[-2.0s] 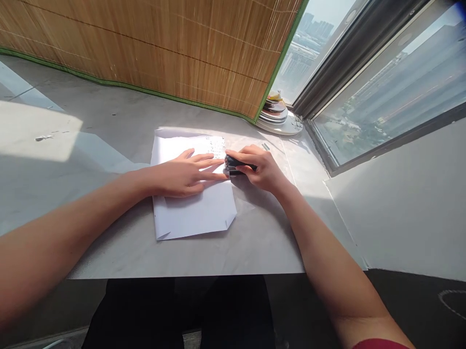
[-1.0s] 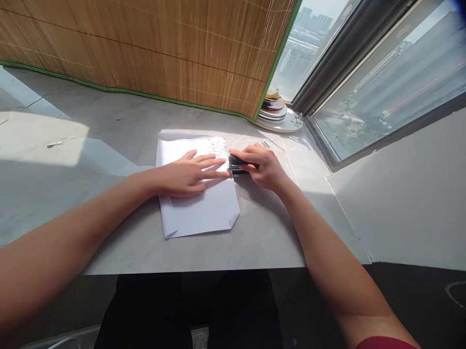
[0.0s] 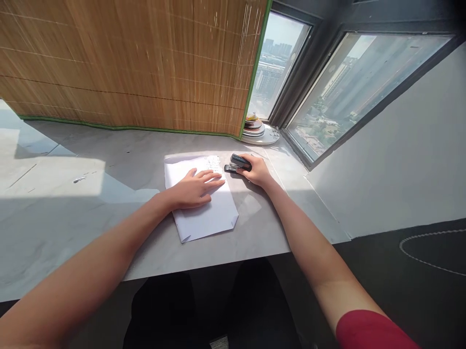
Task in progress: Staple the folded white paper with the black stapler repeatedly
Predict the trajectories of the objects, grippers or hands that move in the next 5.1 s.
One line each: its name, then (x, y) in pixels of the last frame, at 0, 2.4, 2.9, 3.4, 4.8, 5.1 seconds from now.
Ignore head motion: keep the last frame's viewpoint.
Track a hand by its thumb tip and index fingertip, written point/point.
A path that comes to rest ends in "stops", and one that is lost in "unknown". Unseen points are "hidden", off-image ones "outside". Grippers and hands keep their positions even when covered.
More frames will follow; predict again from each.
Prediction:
black stapler: (239, 164) (248, 160) (248, 160) (248, 160) (253, 180) (220, 191)
left hand: (209, 195)/(226, 184) (207, 178)/(213, 176) (200, 173)/(206, 171) (201, 179)/(204, 183) (188, 208)/(195, 194) (194, 216)/(198, 200)

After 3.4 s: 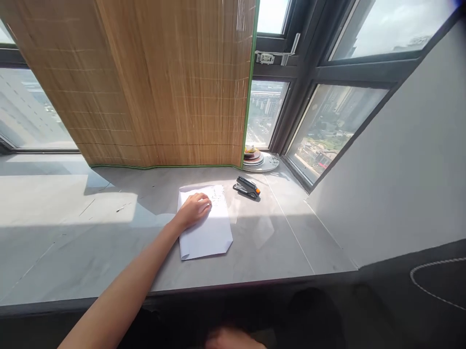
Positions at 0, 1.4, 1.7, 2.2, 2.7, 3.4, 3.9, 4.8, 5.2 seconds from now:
black stapler: (247, 189) (252, 206) (222, 217) (219, 222) (233, 223) (266, 224) (266, 224) (175, 236) (194, 229)
folded white paper: (205, 222) (205, 222) (205, 222) (205, 222) (224, 229) (254, 227) (226, 228) (169, 241) (190, 238)
left hand: (208, 206)/(210, 209) (196, 232)/(203, 219) (201, 239)/(205, 224) (200, 236)/(202, 224) (197, 233)/(202, 223) (186, 231)/(190, 224) (134, 241)/(140, 230) (128, 238)/(138, 232) (128, 241)/(138, 232)

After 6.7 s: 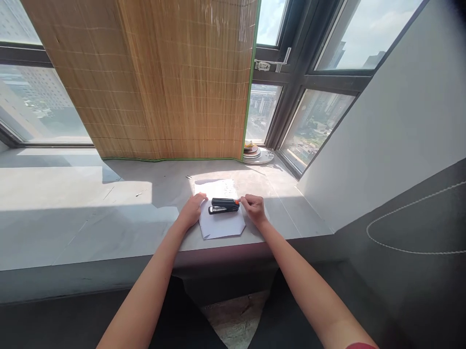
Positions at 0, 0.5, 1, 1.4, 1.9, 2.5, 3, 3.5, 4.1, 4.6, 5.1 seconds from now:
black stapler: (224, 206) (223, 205) (221, 207) (234, 195) (208, 217) (234, 201) (227, 204) stops
left hand: (200, 204)/(209, 201) (198, 196)/(203, 193) (193, 199)/(192, 205) (194, 196)/(195, 194) (196, 200)/(197, 196) (207, 201)/(203, 213) (213, 205)/(213, 213) (222, 213)/(224, 213) (218, 206)/(223, 212) (201, 199)/(207, 207) (180, 201)/(176, 194)
right hand: (241, 197)/(245, 208) (240, 198)/(248, 208) (229, 211)/(226, 204) (239, 199)/(239, 195) (220, 225)/(206, 225) (235, 203)/(239, 200) (218, 220)/(216, 211) (216, 222)/(212, 222) (217, 221)/(214, 226) (224, 215)/(218, 216) (235, 207)/(227, 205)

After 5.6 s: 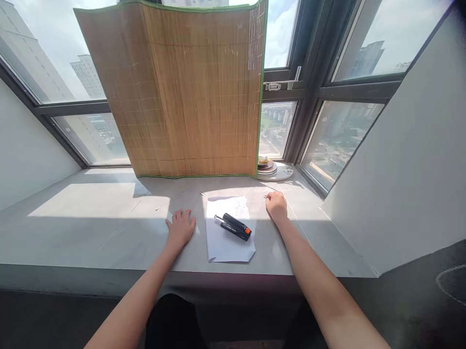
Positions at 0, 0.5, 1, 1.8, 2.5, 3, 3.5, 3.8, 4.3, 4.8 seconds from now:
left hand: (191, 218)/(189, 212) (204, 196)/(208, 192) (198, 213)/(202, 211) (206, 218)/(209, 222) (218, 230)/(220, 226) stops
right hand: (269, 198)/(265, 199) (268, 198)/(265, 193) (268, 198)/(265, 196) (255, 213)/(253, 214) (242, 231)/(237, 223) stops

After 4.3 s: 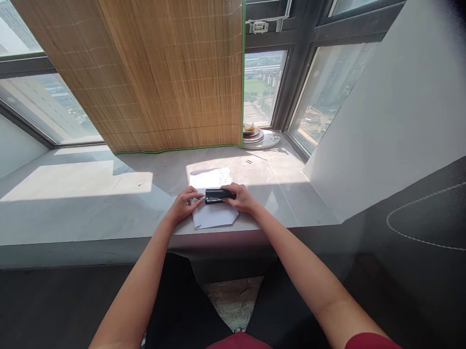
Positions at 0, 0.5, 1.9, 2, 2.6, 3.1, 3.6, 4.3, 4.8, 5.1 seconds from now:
black stapler: (220, 196) (221, 195) (223, 194) (222, 194) (222, 193) (222, 193) (222, 194) (214, 202) (217, 200) (252, 184)
right hand: (224, 199)/(218, 191) (224, 199)/(219, 192) (226, 196)/(221, 189) (226, 196)/(221, 189) (226, 197)/(221, 189) (226, 197)/(221, 189) (226, 197)/(221, 189) (217, 205)/(213, 198) (218, 202)/(217, 194) (252, 185)/(250, 179)

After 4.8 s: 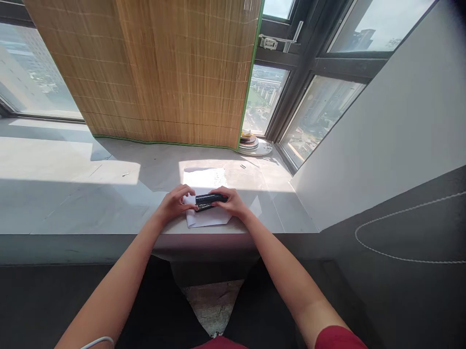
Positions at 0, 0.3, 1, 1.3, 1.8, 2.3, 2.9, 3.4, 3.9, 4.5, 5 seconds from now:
black stapler: (210, 202) (246, 189) (242, 187) (241, 186) (241, 185) (241, 187) (240, 188) (248, 184) (248, 183) (209, 186) (241, 192)
folded white paper: (207, 198) (207, 198) (207, 198) (207, 198) (207, 198) (207, 198) (207, 198) (207, 198) (207, 198) (209, 197) (240, 201)
left hand: (197, 204)/(194, 198) (196, 198)/(196, 198) (220, 195)/(227, 189) (220, 202)/(232, 196) (222, 203)/(234, 197) (222, 203)/(234, 196) (222, 202)/(233, 197) (221, 203)/(233, 192) (215, 176)/(219, 176) (179, 148)/(175, 165) (185, 152)/(178, 165)
right hand: (213, 203)/(212, 195) (246, 191)/(244, 184) (245, 188)/(238, 179) (245, 188)/(238, 178) (246, 188)/(237, 179) (246, 189)/(235, 181) (246, 193)/(231, 183) (253, 186)/(249, 175) (251, 187)/(250, 178) (211, 192)/(210, 187) (241, 195)/(244, 192)

